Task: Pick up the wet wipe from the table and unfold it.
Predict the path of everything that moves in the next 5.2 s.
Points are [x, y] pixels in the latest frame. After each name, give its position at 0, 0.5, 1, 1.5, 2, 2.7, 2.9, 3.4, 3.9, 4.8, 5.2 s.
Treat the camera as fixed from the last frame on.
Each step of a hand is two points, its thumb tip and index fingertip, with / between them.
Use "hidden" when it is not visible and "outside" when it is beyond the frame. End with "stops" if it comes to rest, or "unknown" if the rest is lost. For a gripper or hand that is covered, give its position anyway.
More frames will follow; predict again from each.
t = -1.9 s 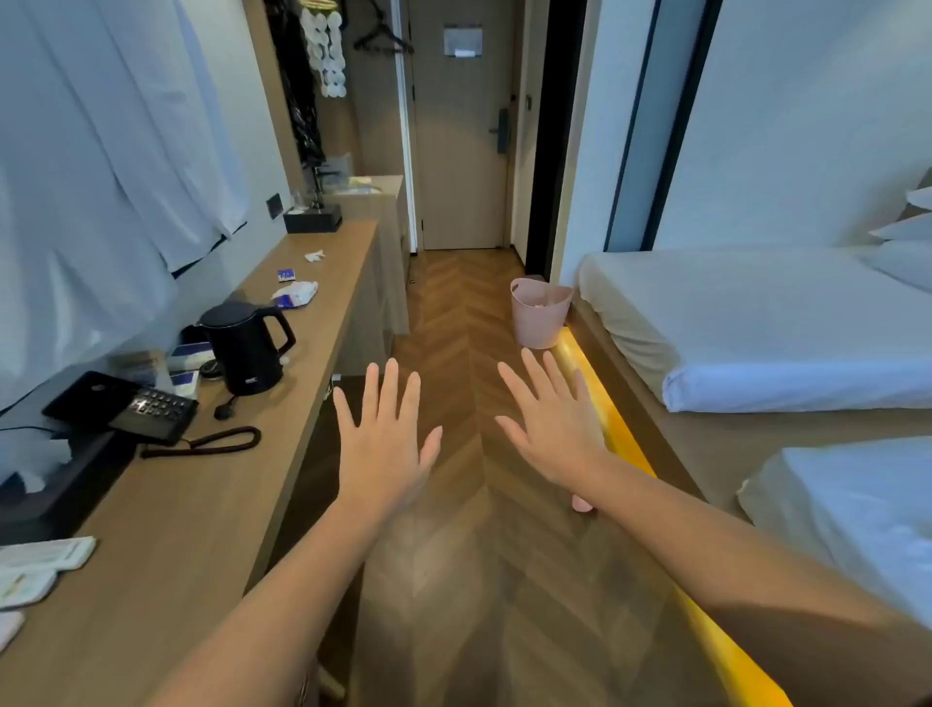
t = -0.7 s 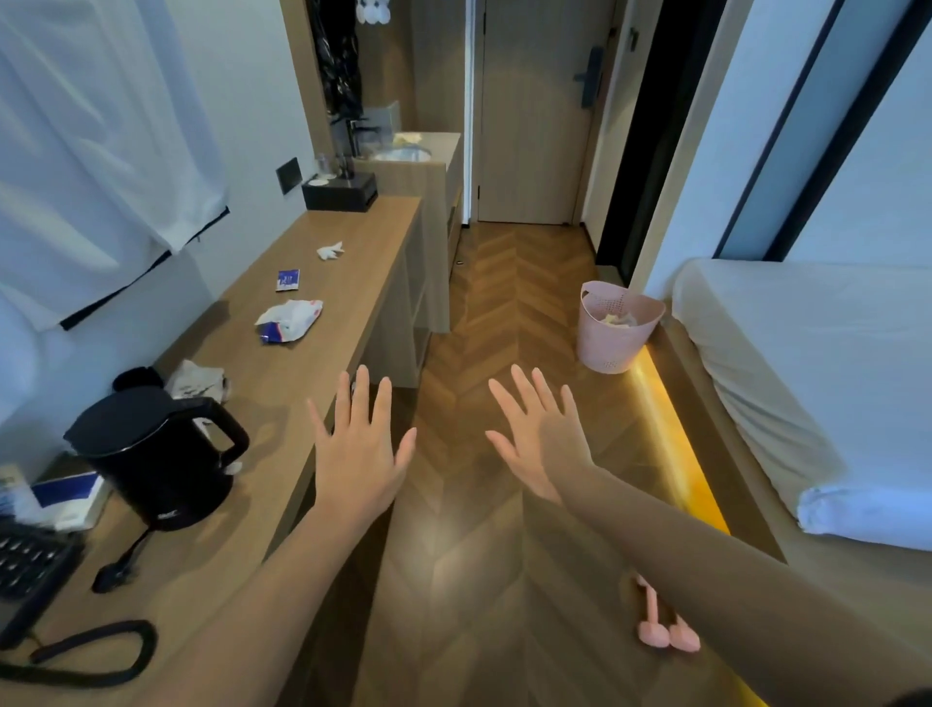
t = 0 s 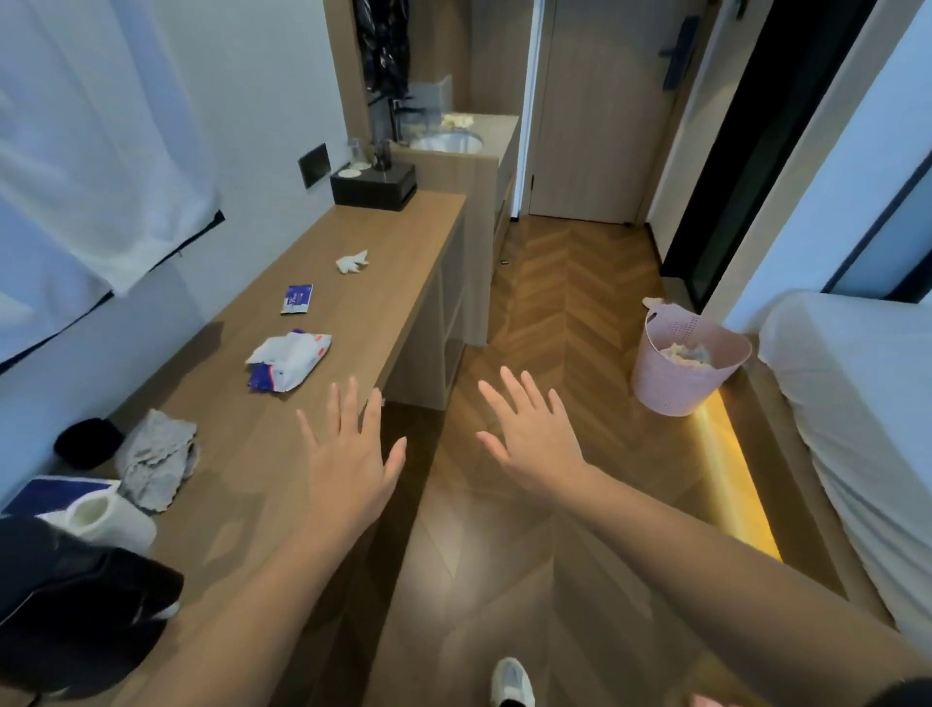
white wet wipe: [288, 354] [288, 354] [288, 354] [288, 354] [292, 353] [284, 329] [294, 331] [315, 308] [402, 320] [709, 511] [832, 573]
left hand: [402, 431]/[373, 383] [365, 368]/[334, 345] [315, 348]/[289, 335] [280, 351]/[254, 352] [276, 364]/[269, 365] [269, 338]/[278, 341] [267, 337]/[280, 344] [288, 309]/[298, 315] [387, 304]/[391, 318] [708, 466]/[681, 482] [835, 529]/[807, 534]
right hand: [477, 426]/[482, 377] [414, 346]/[410, 312] [346, 325]/[342, 300] [307, 330]/[295, 319] [296, 343]/[289, 342] [292, 323]/[288, 325] [293, 321]/[302, 328] [316, 296]/[322, 303] [411, 300]/[411, 315] [745, 507]/[725, 519] [871, 581]/[846, 585]

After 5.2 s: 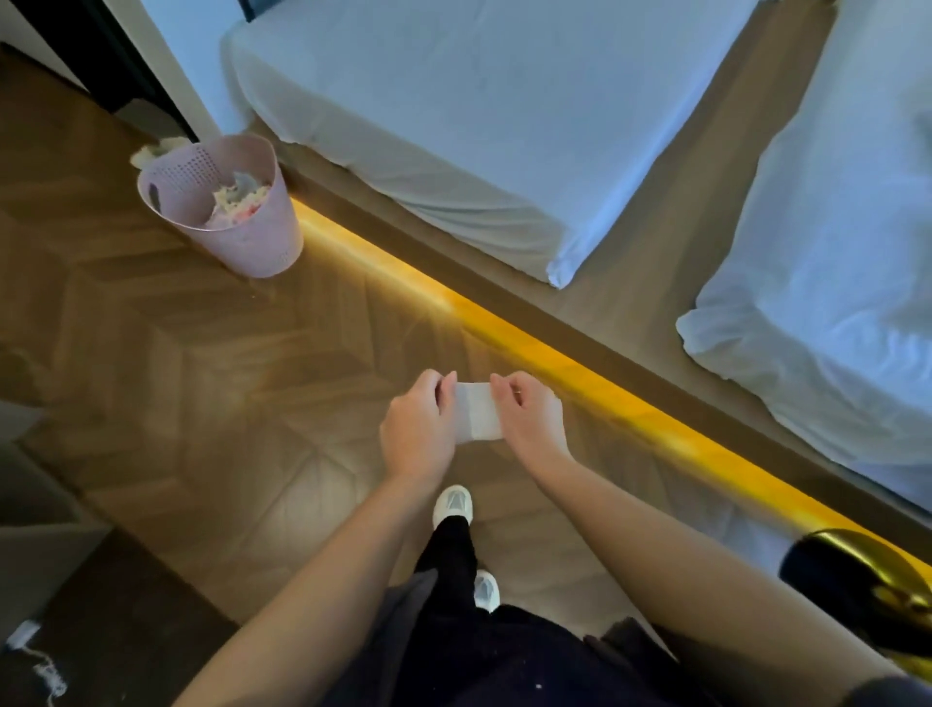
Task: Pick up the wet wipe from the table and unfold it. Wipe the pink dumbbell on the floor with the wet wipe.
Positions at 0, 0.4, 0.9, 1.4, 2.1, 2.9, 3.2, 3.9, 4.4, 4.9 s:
white wet wipe: [476, 411] [561, 327] [616, 281] [554, 297] [513, 351] [544, 412] [562, 381] [485, 424] [489, 427] [510, 446]
pink dumbbell: [522, 438] [522, 438] [522, 438] [522, 438] [522, 438] [522, 438] [522, 438] [522, 438] [522, 441] [548, 465]
left hand: [446, 374]/[438, 409] [537, 287]/[529, 313] [585, 259]/[591, 279] [518, 284]/[521, 311] [494, 374]/[512, 379] [543, 431]/[547, 435] [561, 399]/[569, 399] [508, 440]/[511, 445] [506, 423]/[508, 433] [519, 456]/[524, 464]
right hand: [495, 376]/[489, 398] [573, 293]/[561, 314] [607, 268]/[601, 282] [546, 285]/[542, 300] [502, 351]/[504, 361] [537, 417]/[537, 419] [552, 386]/[552, 388] [482, 424]/[487, 420] [486, 429]/[485, 429] [506, 453]/[516, 457]

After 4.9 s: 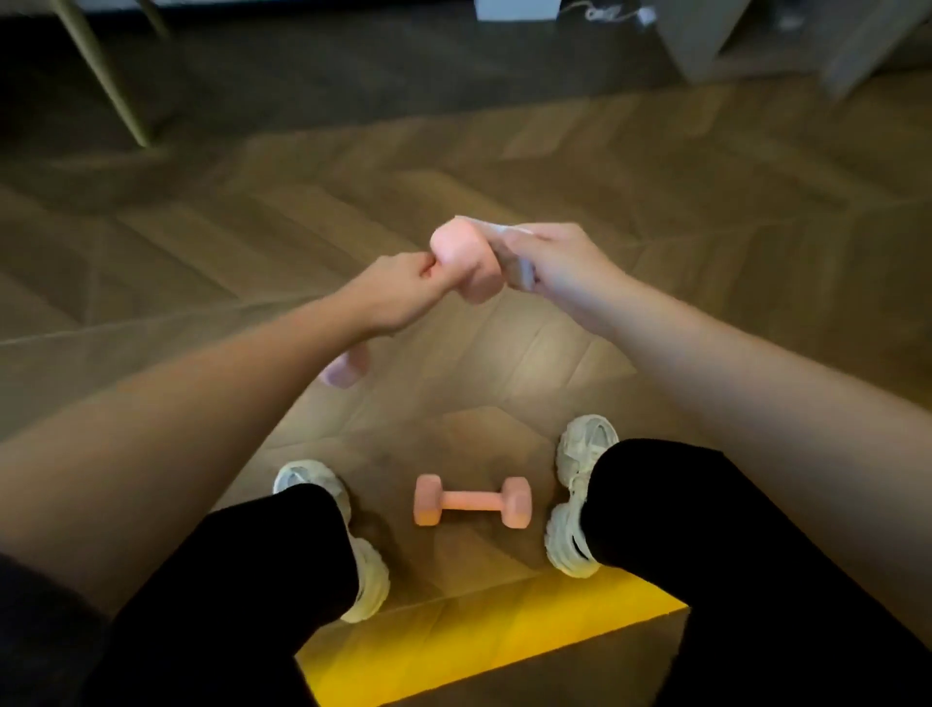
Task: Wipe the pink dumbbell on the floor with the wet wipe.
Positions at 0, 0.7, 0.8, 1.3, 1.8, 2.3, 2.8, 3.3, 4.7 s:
white wet wipe: [507, 251] [431, 206] [416, 194] [422, 228] [438, 221] [435, 225] [439, 223] [459, 235] [445, 238]
pink dumbbell: [408, 306] [333, 321] [328, 317] [356, 335] [370, 325] [356, 322] [354, 321] [363, 321] [360, 331]
left hand: [474, 258]/[447, 295] [397, 253]/[375, 313] [397, 240]/[372, 313] [418, 289]/[408, 323] [419, 276]/[404, 339] [409, 269]/[392, 337] [392, 247]/[395, 330] [396, 240]/[406, 331] [378, 240]/[396, 326]
right hand: [500, 244]/[478, 249] [448, 225]/[404, 204] [436, 212]/[395, 181] [449, 248]/[410, 232] [464, 242]/[426, 230] [465, 246]/[429, 232] [463, 246]/[426, 228] [483, 254]/[446, 234] [477, 263]/[444, 236]

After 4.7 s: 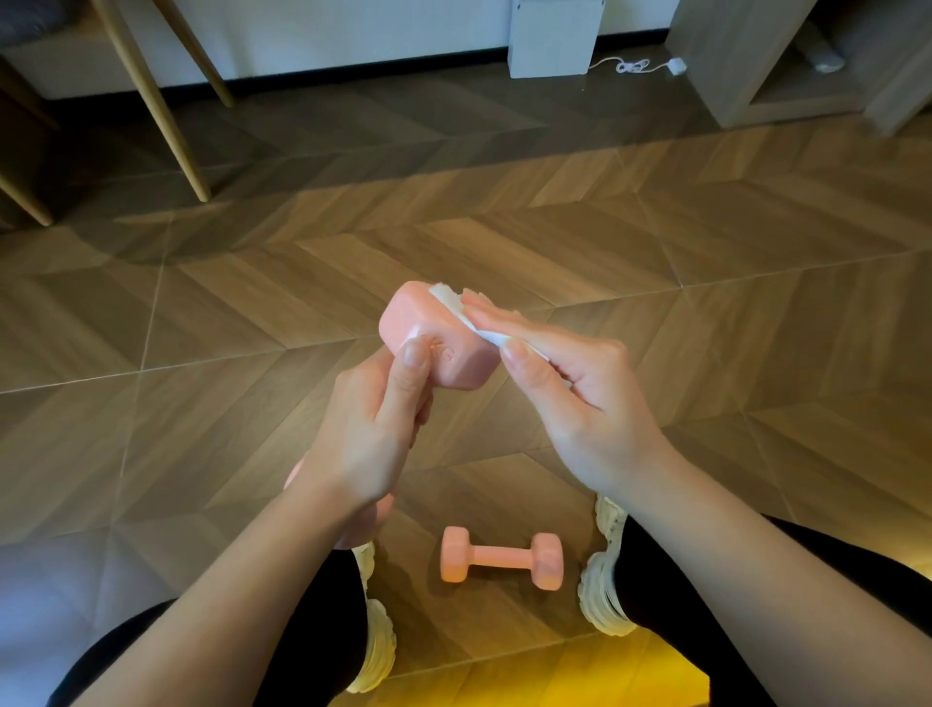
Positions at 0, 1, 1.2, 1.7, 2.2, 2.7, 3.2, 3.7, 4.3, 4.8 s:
white wet wipe: [475, 321] [470, 321] [474, 332] [471, 329] [485, 334] [477, 338] [490, 332] [490, 327] [479, 336] [479, 330]
pink dumbbell: [390, 414] [394, 422] [390, 423] [389, 423] [394, 427] [394, 429] [390, 423] [403, 433] [387, 422] [398, 433]
left hand: [410, 327]/[425, 405] [453, 359]/[452, 423] [447, 359]/[433, 423] [426, 331]/[437, 419] [438, 338]/[440, 424] [433, 339]/[437, 425] [421, 331]/[424, 424] [448, 354]/[434, 433] [405, 316]/[429, 403] [454, 362]/[435, 435]

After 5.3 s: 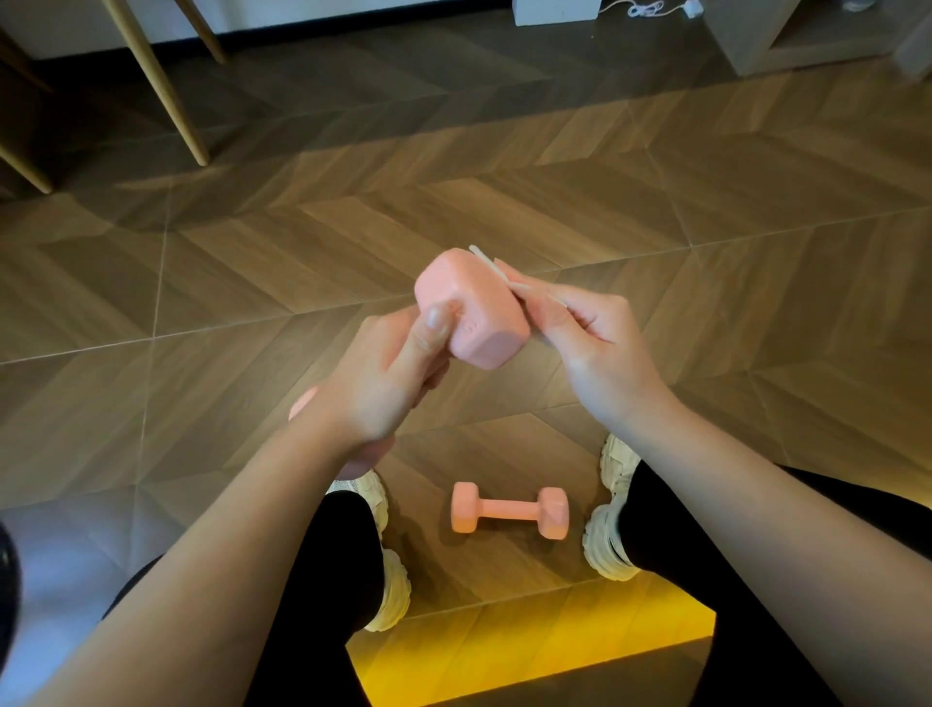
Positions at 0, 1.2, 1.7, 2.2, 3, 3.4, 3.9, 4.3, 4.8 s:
white wet wipe: [498, 273] [547, 396] [562, 387] [506, 386] [474, 336] [462, 340] [473, 331] [464, 343] [461, 330]
pink dumbbell: [406, 370] [408, 376] [451, 346] [384, 322] [377, 314] [366, 304] [366, 305] [372, 302] [355, 296]
left hand: [448, 295]/[438, 370] [506, 409]/[467, 370] [476, 372]/[448, 343] [368, 247]/[368, 268] [356, 242]/[342, 278] [343, 236]/[332, 271] [343, 239]/[330, 272] [351, 237]/[338, 270] [333, 234]/[322, 266]
right hand: [524, 300]/[493, 283] [487, 375]/[480, 370] [532, 345]/[516, 348] [472, 336]/[460, 334] [454, 324]/[429, 329] [452, 334]/[434, 306] [478, 297]/[441, 301] [437, 334]/[431, 319] [442, 309]/[430, 306]

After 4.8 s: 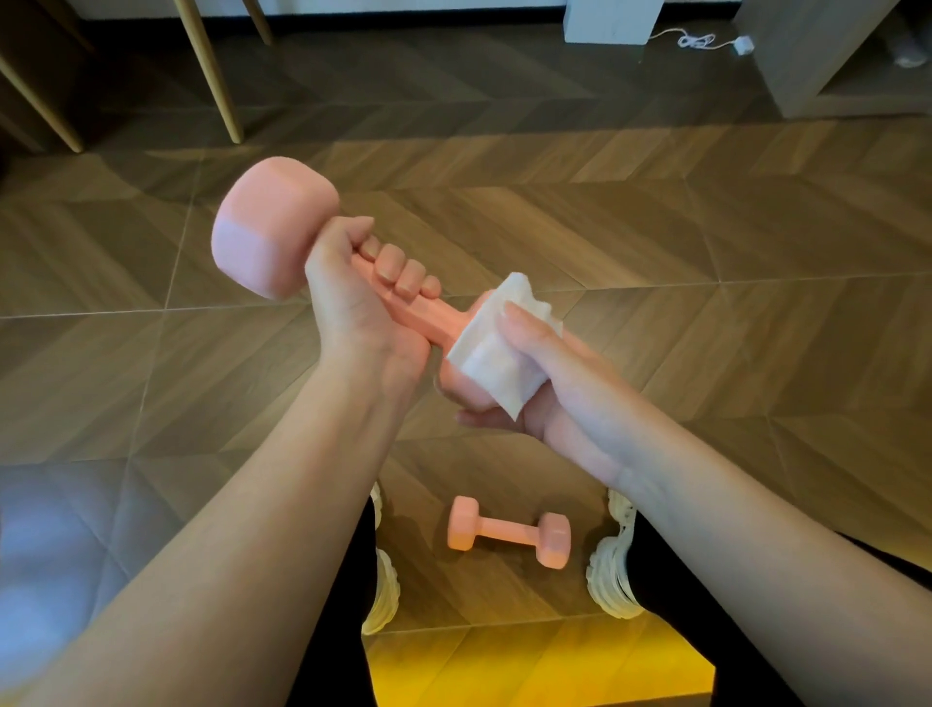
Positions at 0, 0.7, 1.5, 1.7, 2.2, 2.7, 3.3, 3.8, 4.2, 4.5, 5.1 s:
white wet wipe: [504, 346] [510, 351] [525, 351] [513, 352] [515, 345] [529, 340] [516, 344] [524, 342] [542, 346] [540, 345] [538, 354]
pink dumbbell: [395, 296] [406, 308] [413, 303] [416, 307] [412, 302] [415, 299] [418, 300] [410, 298] [424, 300] [421, 297] [432, 298]
left hand: [380, 228]/[366, 261] [391, 244]/[377, 270] [391, 238]/[384, 268] [398, 241]/[391, 271] [393, 233]/[386, 263] [403, 228]/[395, 262] [402, 226]/[394, 261] [397, 234]/[388, 265] [416, 232]/[401, 262] [411, 231]/[400, 261] [408, 221]/[413, 258]
right hand: [490, 322]/[470, 315] [495, 327]/[464, 335] [497, 346]/[496, 300] [489, 333]/[488, 316] [502, 317]/[488, 318] [515, 328]/[478, 328] [495, 332]/[498, 305] [506, 324]/[494, 308] [519, 328]/[486, 326] [524, 315]/[486, 325] [514, 353]/[510, 309]

